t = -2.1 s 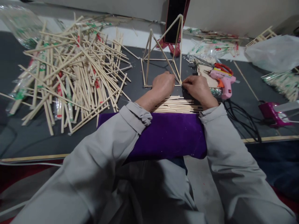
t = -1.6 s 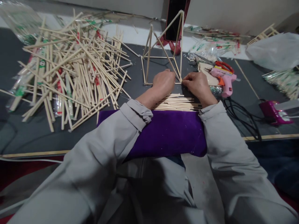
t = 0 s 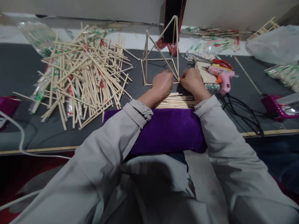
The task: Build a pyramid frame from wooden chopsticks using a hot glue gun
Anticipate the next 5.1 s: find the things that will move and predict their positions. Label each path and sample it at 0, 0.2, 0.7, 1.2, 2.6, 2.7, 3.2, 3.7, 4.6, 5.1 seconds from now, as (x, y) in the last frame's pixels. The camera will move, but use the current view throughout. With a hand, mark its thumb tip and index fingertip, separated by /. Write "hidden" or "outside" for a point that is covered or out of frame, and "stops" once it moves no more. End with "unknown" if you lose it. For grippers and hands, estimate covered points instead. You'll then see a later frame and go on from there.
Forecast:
right hand: (181, 80)/(180, 80) (183, 80)/(180, 81) (185, 81)/(182, 81) (183, 82)/(181, 80) (180, 79)/(180, 79) (178, 78)/(180, 78) (187, 79)/(183, 82) (183, 82)/(182, 83) unknown

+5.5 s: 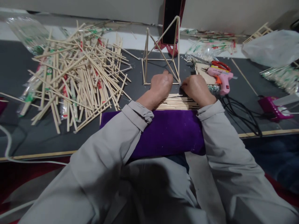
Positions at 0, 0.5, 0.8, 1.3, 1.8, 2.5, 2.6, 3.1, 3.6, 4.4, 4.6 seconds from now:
right hand: (185, 86)/(182, 86) (188, 82)/(185, 83) (185, 84)/(182, 83) (183, 85)/(183, 85) (188, 86)/(181, 83) (185, 83)/(182, 84) (186, 82)/(182, 83) (186, 80)/(182, 80) (191, 81)/(185, 80) (187, 87)/(181, 87) (185, 86)/(183, 87)

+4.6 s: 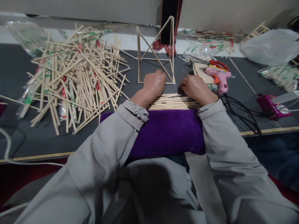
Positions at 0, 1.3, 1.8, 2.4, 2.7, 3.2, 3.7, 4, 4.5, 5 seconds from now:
left hand: (163, 80)/(163, 81) (161, 82)/(162, 85) (158, 82)/(158, 86) (160, 84)/(159, 86) stops
right hand: (183, 86)/(181, 87) (199, 51)/(192, 51) (181, 84)/(177, 84) (171, 83)/(170, 86) (169, 85)/(170, 86) (167, 84)/(169, 85) (169, 85)/(169, 85) (168, 84)/(168, 84) (172, 84)/(171, 85) (171, 84)/(170, 85)

